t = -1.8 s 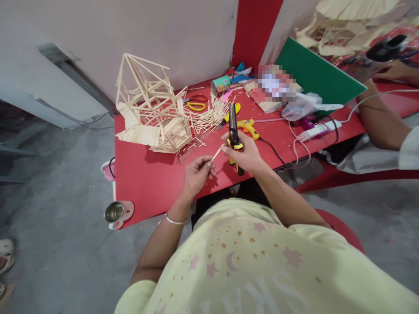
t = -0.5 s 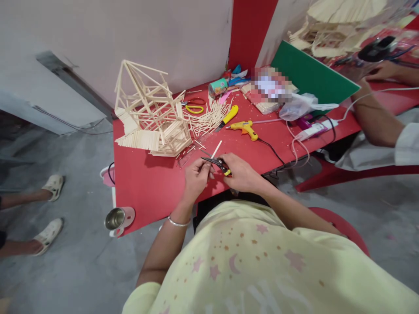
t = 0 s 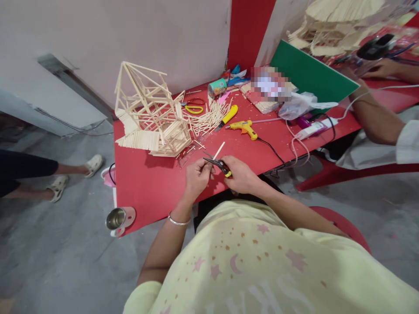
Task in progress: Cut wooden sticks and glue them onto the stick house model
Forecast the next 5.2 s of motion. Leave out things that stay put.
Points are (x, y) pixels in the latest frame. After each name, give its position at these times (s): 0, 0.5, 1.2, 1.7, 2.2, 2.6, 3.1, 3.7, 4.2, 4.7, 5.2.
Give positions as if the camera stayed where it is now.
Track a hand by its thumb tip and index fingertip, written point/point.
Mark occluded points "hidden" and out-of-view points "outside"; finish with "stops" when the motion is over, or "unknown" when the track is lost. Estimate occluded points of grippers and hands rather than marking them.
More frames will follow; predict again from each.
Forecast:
black and yellow cutting pliers: (223, 167) (230, 160) (251, 145) (233, 143) (240, 130) (236, 134) (219, 147) (219, 149) (221, 152) (223, 155) (218, 153)
thin wooden stick: (218, 152) (212, 149) (204, 145) (207, 142) (205, 141) (207, 142) (207, 142) (207, 144) (209, 147) (206, 145) (205, 143)
left hand: (212, 163)/(214, 171) (217, 159)/(219, 154) (206, 144)/(206, 145) (211, 140)/(212, 142) (206, 140)/(210, 142) (209, 140)/(212, 143) (208, 142)/(210, 148) (210, 144)/(211, 150) (212, 146)/(215, 155) (209, 144)/(211, 144) (206, 142)/(209, 142)
right hand: (227, 177)/(220, 168) (236, 160)/(232, 154) (241, 154)/(240, 138) (226, 155)/(233, 145) (239, 135)/(242, 141) (236, 160)/(234, 150) (230, 162)/(230, 138) (229, 163)/(229, 140) (232, 166)/(229, 150) (225, 163)/(233, 148) (227, 147)/(228, 144)

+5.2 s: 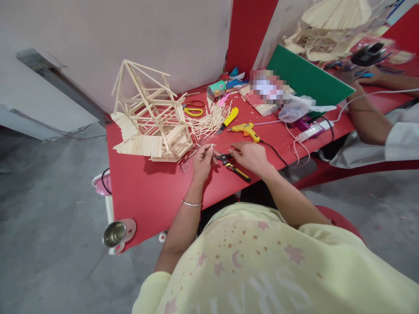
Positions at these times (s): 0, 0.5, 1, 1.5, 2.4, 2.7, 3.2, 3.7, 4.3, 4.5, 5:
yellow-handled scissors: (192, 111) (192, 111) (192, 111) (190, 110) (235, 161) (233, 158) stops
left hand: (213, 147)/(215, 146) (210, 146)/(208, 148) (210, 146)/(207, 147) (208, 144)/(205, 147) (218, 151)/(217, 154) stops
right hand: (232, 151)/(232, 148) (227, 118)/(230, 115) (223, 116)/(225, 112) (185, 109)/(188, 105) (229, 165)/(230, 152) (226, 164)/(228, 150) (225, 162)/(226, 154) (226, 162)/(225, 151) (227, 163)/(225, 150) (227, 163)/(226, 149) (227, 163)/(226, 153)

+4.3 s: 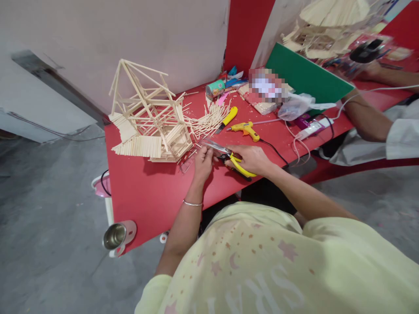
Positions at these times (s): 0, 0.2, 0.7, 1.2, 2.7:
yellow-handled scissors: (232, 157) (231, 158) (232, 158) (236, 160) (215, 149)
left hand: (214, 147)/(216, 154) (213, 147)/(215, 154) (213, 147)/(215, 154) (216, 149)/(217, 156) (204, 144)/(202, 146)
right hand: (227, 162)/(225, 149) (227, 162)/(226, 148) (227, 162)/(226, 152) (230, 164)/(228, 152) (218, 149)/(220, 144)

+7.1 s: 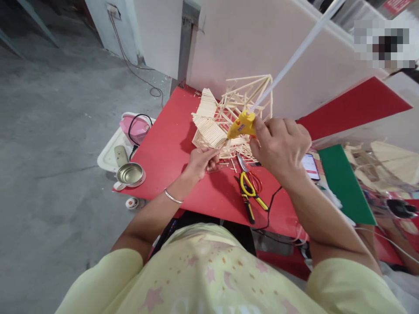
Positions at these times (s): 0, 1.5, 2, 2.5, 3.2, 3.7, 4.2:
left hand: (221, 150)/(216, 156) (221, 151)/(215, 157) (224, 147)/(216, 152) (218, 142)/(220, 149) (222, 155)/(217, 155) stops

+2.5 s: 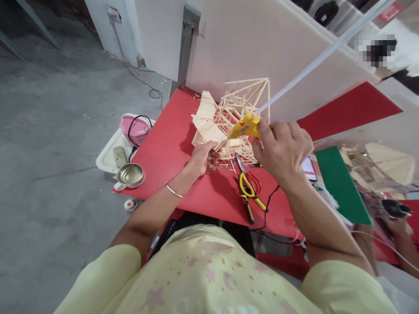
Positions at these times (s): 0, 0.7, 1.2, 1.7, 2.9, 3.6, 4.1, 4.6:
yellow hot glue gun: (246, 126) (245, 128) (245, 128) (247, 128) (295, 153) (289, 202) stops
wooden stick house model: (229, 120) (229, 120) (229, 120) (229, 120) (229, 120) (226, 116) (239, 124) hidden
thin wooden stick: (221, 145) (222, 147) (221, 147) (222, 146) (206, 148) hidden hidden hidden
left hand: (218, 143)/(220, 151) (222, 156)/(217, 156) (221, 153)/(217, 155) (221, 153)/(217, 154) (210, 149)/(208, 147) (206, 145)/(199, 138) (212, 152)/(208, 150) unknown
right hand: (260, 139)/(259, 121) (258, 140)/(258, 121) (257, 142)/(257, 121) (259, 141)/(259, 121) (289, 166)/(309, 153) (277, 208)/(282, 205) (276, 203)/(281, 197) (234, 180)/(231, 176)

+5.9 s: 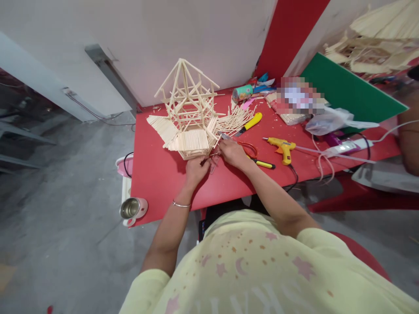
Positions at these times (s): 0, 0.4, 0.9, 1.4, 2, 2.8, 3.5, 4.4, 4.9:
short wooden stick: hidden hidden hidden (211, 158) (213, 152) (213, 148) (221, 150) hidden hidden
left hand: (209, 160)/(210, 159) (208, 159)/(209, 157) (217, 160)/(217, 161) (215, 159)/(217, 166) (218, 156)/(215, 159) (212, 144)/(211, 150) (230, 155)/(226, 159) (234, 148)/(235, 145) (233, 148)/(229, 137)
right hand: (219, 150)/(219, 150) (217, 153)/(216, 152) (223, 156)/(218, 159) (224, 158)/(219, 154) (217, 152)/(214, 154) (213, 150)/(213, 145) (242, 132)/(240, 132) (238, 126)/(233, 123) (227, 134)/(226, 132)

